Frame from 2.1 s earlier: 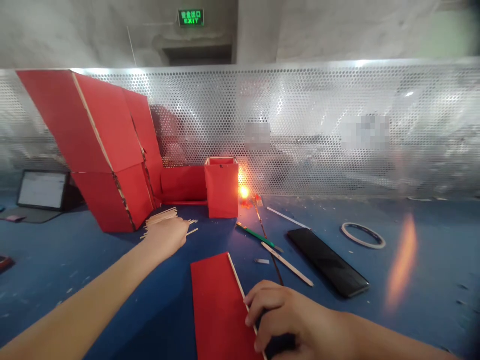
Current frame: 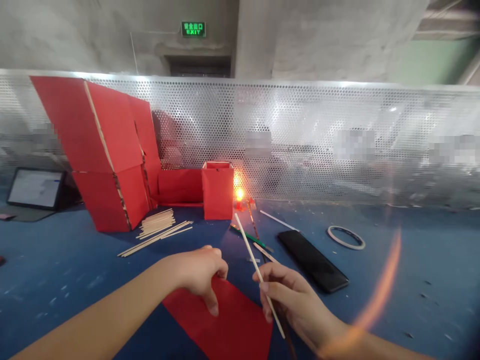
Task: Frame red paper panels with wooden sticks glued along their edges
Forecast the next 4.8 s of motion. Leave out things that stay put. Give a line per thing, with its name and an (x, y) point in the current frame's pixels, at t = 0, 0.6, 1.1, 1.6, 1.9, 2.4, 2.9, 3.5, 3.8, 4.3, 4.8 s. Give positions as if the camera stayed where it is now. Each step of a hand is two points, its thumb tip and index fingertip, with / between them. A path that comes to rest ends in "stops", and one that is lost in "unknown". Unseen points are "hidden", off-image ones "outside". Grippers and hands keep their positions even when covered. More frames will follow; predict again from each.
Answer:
red paper panel: (225, 325) (224, 305) (223, 303) (217, 298) stops
long thin wooden stick: (259, 273) (261, 267) (253, 283) (238, 267) (205, 256) (204, 254) stops
flat wooden popsicle stick: (266, 255) (266, 255) (266, 255) (266, 255) (265, 256) (263, 256) (220, 233) (222, 245) stops
short translucent glue stick piece: (254, 260) (254, 260) (254, 260) (254, 260) (254, 260) (254, 260) (254, 260) (253, 259) (254, 228) (256, 195) (248, 195)
left hand: (214, 314)/(223, 285) (234, 290)/(227, 286) (226, 281)/(222, 283) (229, 272)/(232, 273) (206, 239)/(210, 255) (203, 238)/(205, 250) (197, 237)/(199, 250) stops
right hand: (259, 285)/(255, 282) (259, 276)/(258, 283) (253, 294)/(252, 300) (243, 280)/(241, 289) (247, 245)/(250, 253) (282, 263)/(274, 261) (223, 242)/(225, 239) (257, 265)/(252, 251) (255, 260)/(251, 260) (251, 191)/(251, 190) (247, 193)/(247, 192)

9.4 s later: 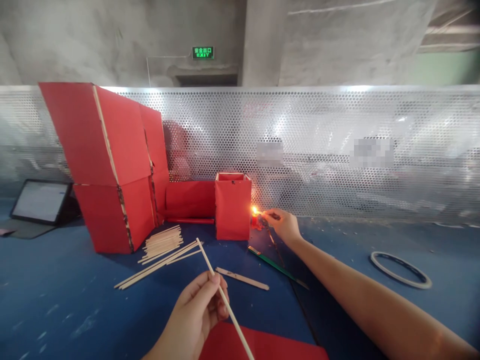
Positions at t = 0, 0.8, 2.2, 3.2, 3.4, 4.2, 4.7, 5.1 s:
long thin wooden stick: (225, 299) (225, 300) (226, 303) (225, 303) (225, 302) (225, 303) (225, 302) (227, 310)
short translucent glue stick piece: (260, 213) (262, 213) (265, 213) (262, 215) (263, 214) (265, 212) (264, 213) (287, 200)
left hand: (223, 273)/(224, 287) (222, 271)/(223, 286) (221, 273)/(222, 286) (221, 272)/(222, 284) (221, 273)/(222, 285) (221, 273)/(222, 286) (220, 272)/(222, 286) (224, 277)/(223, 274)
right hand: (263, 214)/(264, 213) (263, 214)/(264, 214) (265, 214)/(266, 213) (263, 215)/(264, 216) (264, 215)/(265, 215) (267, 211)/(268, 211) (265, 211)/(266, 211) (287, 198)/(287, 199)

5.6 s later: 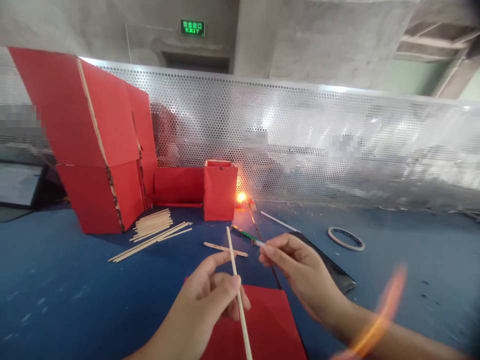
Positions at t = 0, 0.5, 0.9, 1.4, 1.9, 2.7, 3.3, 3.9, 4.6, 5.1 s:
long thin wooden stick: (239, 295) (224, 297) (225, 300) (227, 300) (227, 301) (223, 296) (223, 298) (230, 307) (232, 310) (233, 311)
short translucent glue stick piece: (259, 244) (255, 303) (249, 317) (247, 333) (247, 332) (253, 345) (258, 357) (249, 334) (249, 319) (245, 317)
left hand: (240, 269)/(236, 260) (223, 268)/(219, 275) (224, 271)/(220, 268) (223, 267)/(218, 268) (222, 267)/(219, 267) (222, 267)/(213, 266) (222, 267)/(214, 266) (226, 274)/(222, 279) (232, 278)/(230, 292) (234, 283)/(232, 295)
right hand: (264, 246)/(265, 252) (261, 305)/(266, 305) (254, 319)/(257, 318) (256, 333)/(259, 333) (255, 331)/(259, 332) (259, 348)/(265, 352) outside/(273, 355) (256, 340)/(264, 336) (253, 323)/(261, 323) (249, 323)/(256, 323)

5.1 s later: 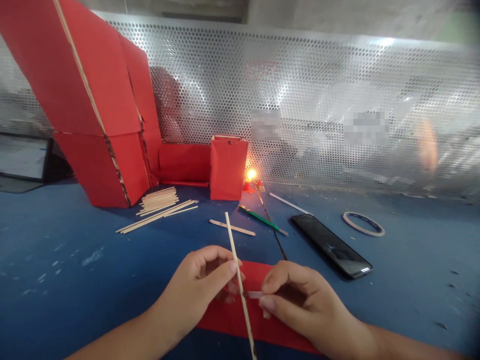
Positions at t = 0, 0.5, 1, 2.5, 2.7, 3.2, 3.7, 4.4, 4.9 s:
long thin wooden stick: (241, 287) (248, 284) (249, 284) (254, 283) (256, 280) stops
short translucent glue stick piece: (254, 294) (258, 288) (259, 289) (275, 247) (277, 238) (281, 228) (284, 227) (277, 237) (273, 250)
left hand: (243, 259)/(240, 271) (248, 295)/(252, 273) (254, 299)/(250, 273) (259, 312)/(246, 285) (257, 310)/(252, 283) (256, 315)/(254, 288) (258, 319)/(257, 289) (258, 314)/(257, 286) (260, 310)/(258, 285)
right hand: (258, 299)/(266, 300) (262, 291)/(271, 295) (265, 293)/(275, 295) (281, 252)/(285, 249) (284, 245)/(284, 243) (288, 234)/(287, 232) (290, 230)/(291, 227) (285, 242)/(283, 244) (281, 251)/(277, 257)

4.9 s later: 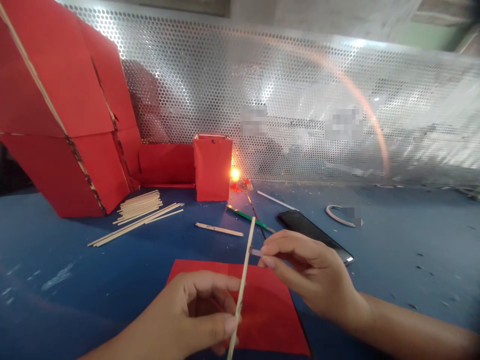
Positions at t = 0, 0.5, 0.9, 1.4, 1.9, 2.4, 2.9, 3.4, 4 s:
long thin wooden stick: (241, 288) (241, 288) (238, 287) (246, 294) (233, 287) (231, 286) (252, 294) (260, 269) (229, 328)
short translucent glue stick piece: (257, 253) (254, 259) (252, 272) (271, 206) (259, 238) (256, 246) (262, 248) hidden hidden
left hand: (243, 322)/(243, 292) (246, 320)/(245, 292) (241, 316)/(233, 287) (244, 334)/(216, 296) (232, 301)/(200, 285) (229, 294)/(198, 282) (245, 340)/(211, 314) (190, 240)/(181, 240) (171, 284)/(168, 275)
right hand: (264, 254)/(260, 260) (263, 263)/(259, 272) (260, 274)/(258, 283) (276, 208)/(274, 212) (263, 237)/(264, 241) (260, 243)/(252, 248) (257, 309)/(249, 311) (250, 296)/(255, 301) (235, 328)/(246, 346)

